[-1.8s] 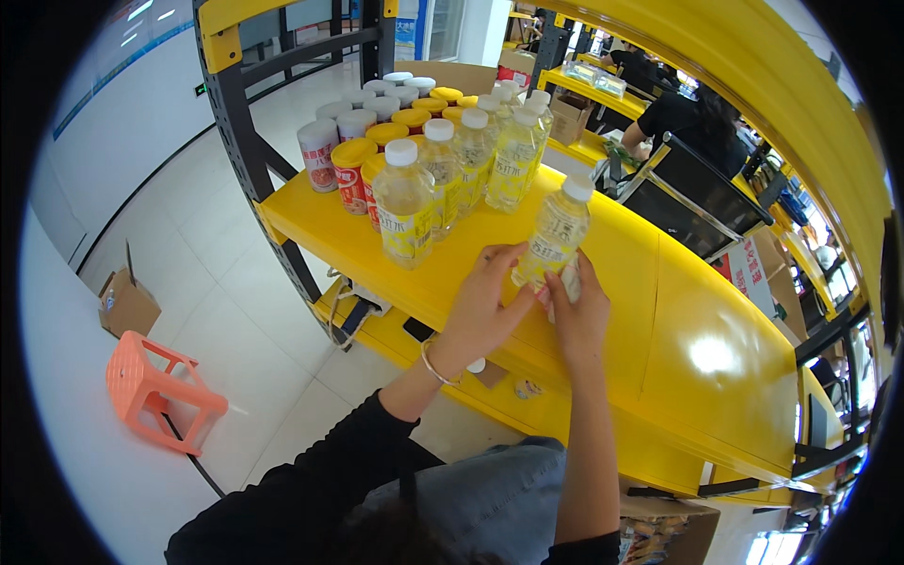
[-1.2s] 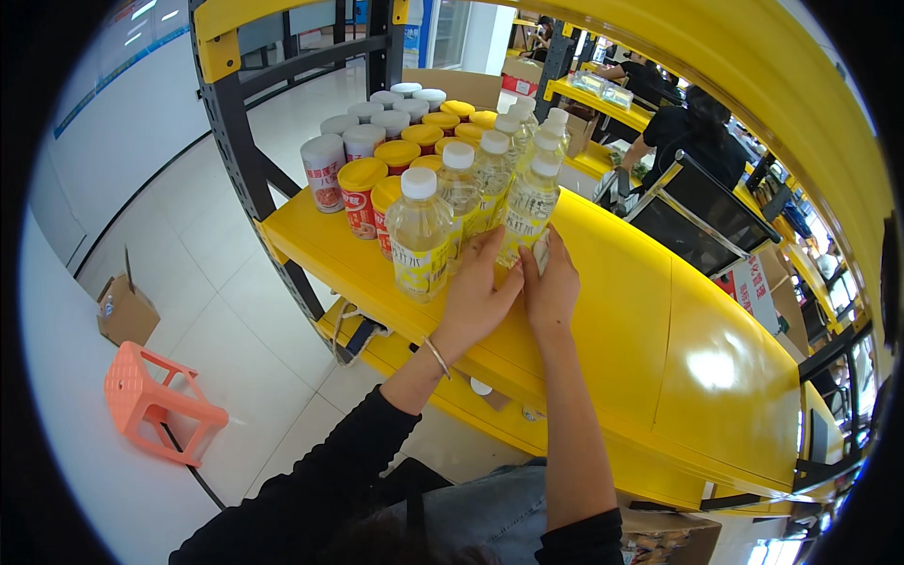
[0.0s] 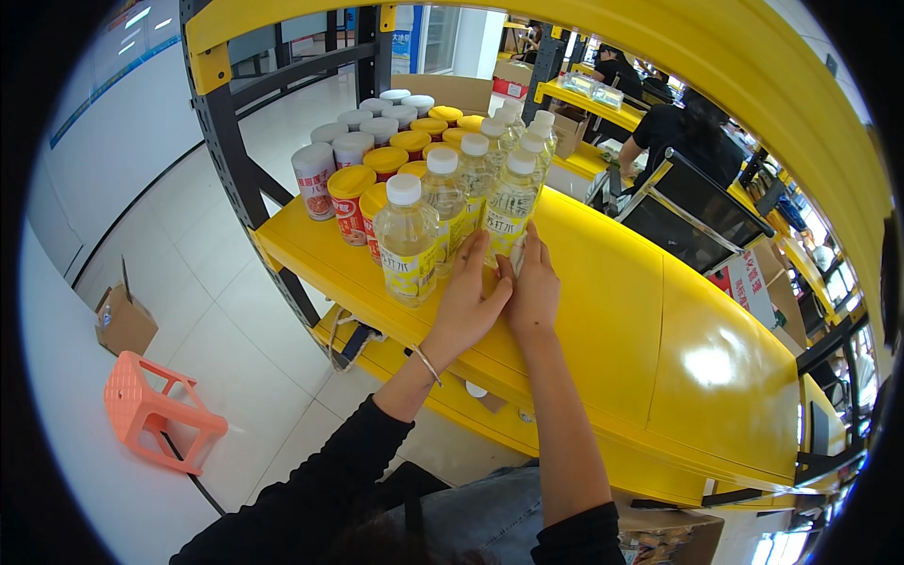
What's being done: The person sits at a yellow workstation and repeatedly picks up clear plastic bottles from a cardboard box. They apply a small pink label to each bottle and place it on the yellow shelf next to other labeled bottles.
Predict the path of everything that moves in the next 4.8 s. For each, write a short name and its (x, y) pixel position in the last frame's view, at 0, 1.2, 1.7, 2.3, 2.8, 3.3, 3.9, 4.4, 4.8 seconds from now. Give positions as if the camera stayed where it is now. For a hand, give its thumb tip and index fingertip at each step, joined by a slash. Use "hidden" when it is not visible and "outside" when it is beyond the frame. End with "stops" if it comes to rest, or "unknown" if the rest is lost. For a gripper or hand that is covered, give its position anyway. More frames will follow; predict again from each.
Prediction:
clear bottle with yellow label: hidden hidden hidden outside outside (596, 560) (661, 515) (664, 378) (651, 361)
white and pink cloth: (516, 254) (485, 249) (698, 550) outside hidden hidden (696, 550) (697, 400) (761, 369)
right hand: (503, 258)/(532, 225) (491, 273)/(497, 254) (699, 542)/(706, 539) outside outside (599, 558)/(608, 550) (684, 532)/(704, 512) (702, 360)/(707, 348) (771, 349)/(788, 333)

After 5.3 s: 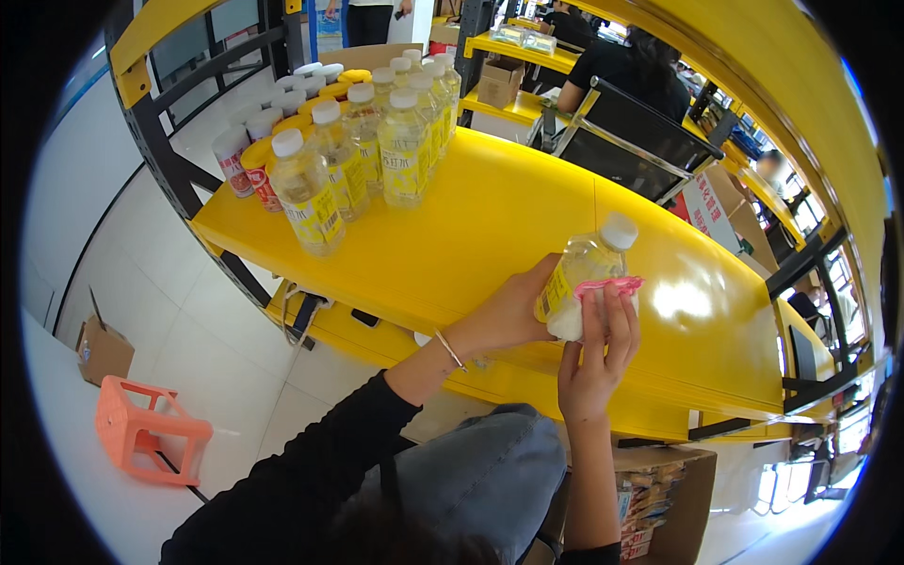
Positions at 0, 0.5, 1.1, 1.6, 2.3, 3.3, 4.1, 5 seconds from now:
clear bottle with yellow label: (582, 274) (577, 281) (581, 281) (570, 276) (564, 267) (559, 264) (512, 256) (481, 262)
white and pink cloth: (582, 307) (579, 353) (552, 349) (634, 266) (596, 333) (606, 329) (564, 296) (546, 316)
left hand: (575, 336)/(573, 254) (555, 333)/(574, 259) (573, 349)/(574, 257) (567, 315)/(555, 251) (572, 310)/(544, 242) (563, 307)/(541, 238) (540, 280)/(534, 242) (517, 280)/(496, 242)
right hand: (583, 337)/(588, 295) (599, 372)/(585, 339) (559, 358)/(557, 334) (630, 283)/(641, 257) (598, 342)/(604, 318) (619, 348)/(613, 306) (560, 311)/(552, 285) (544, 315)/(529, 294)

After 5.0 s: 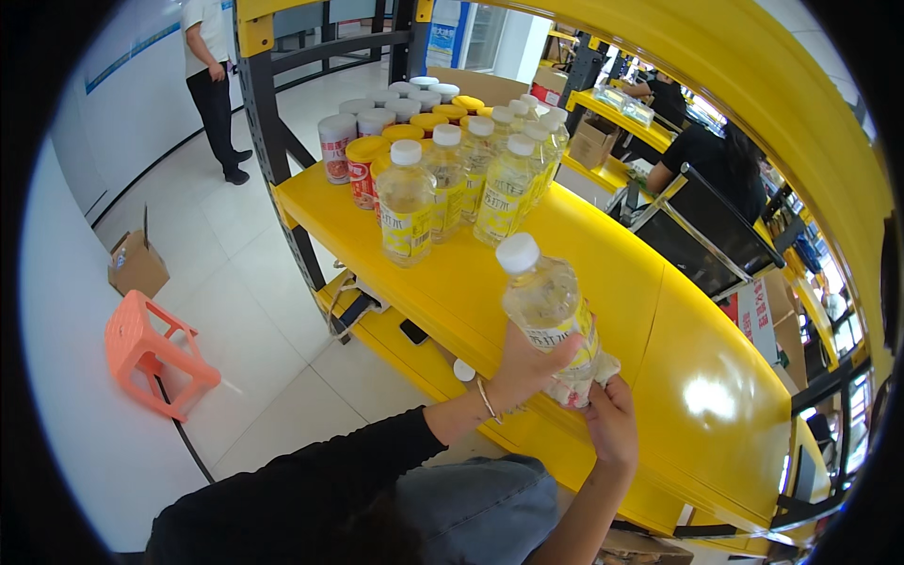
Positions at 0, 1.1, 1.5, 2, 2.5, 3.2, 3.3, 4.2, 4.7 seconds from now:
clear bottle with yellow label: (551, 316) (593, 323) (561, 308) (480, 217) (482, 210) (486, 204) (485, 200) (474, 208) (474, 208)
white and pink cloth: (590, 381) (597, 379) (568, 361) (496, 266) (498, 259) (497, 257) (517, 293) (628, 538) outside
left hand: (579, 342)/(569, 301) (591, 352)/(568, 292) (531, 355)/(527, 307) (473, 287)/(451, 233) (483, 284)/(455, 225) (484, 278)/(455, 224) (481, 276)/(455, 225) (546, 426)/(558, 397) (550, 561)/(561, 563)
right hand: (590, 379)/(581, 357) (586, 368)/(607, 340) (548, 346)/(587, 322) (471, 259)/(508, 243) (475, 253)/(511, 238) (477, 252)/(509, 231) (479, 251)/(508, 230) (635, 533)/(644, 523) outside

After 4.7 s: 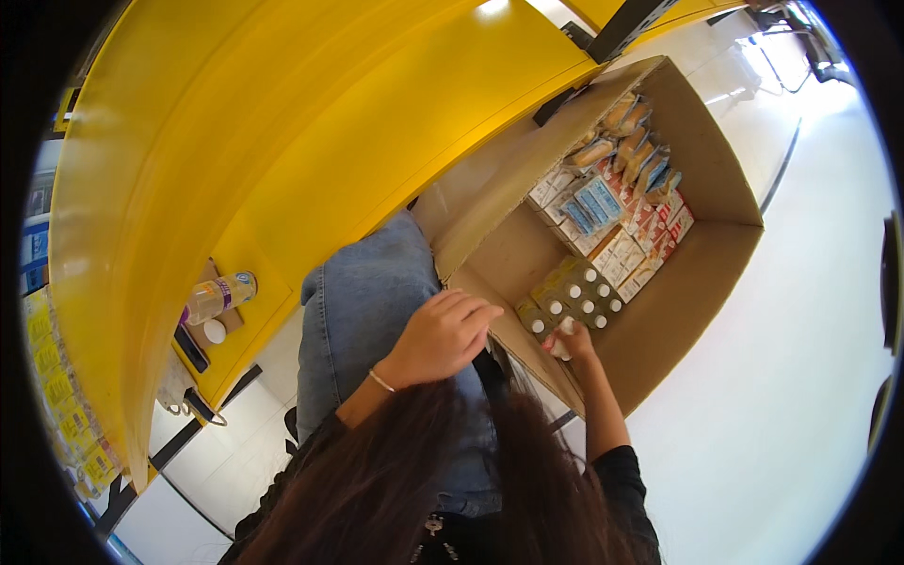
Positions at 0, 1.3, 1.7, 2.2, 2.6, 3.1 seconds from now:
clear bottle with yellow label: (561, 323) hidden (331, 493) hidden (59, 362) (59, 379)
white and pink cloth: (561, 342) hidden outside hidden hidden hidden
left hand: (482, 325)/(497, 311) (526, 355)/(543, 297) (403, 504)/(299, 378) (89, 424)/(47, 331) (77, 404)/(50, 330) (57, 408)/(42, 332)
right hand: (555, 329)/(555, 330) (513, 350)/(513, 323) (343, 564)/(291, 532) unknown

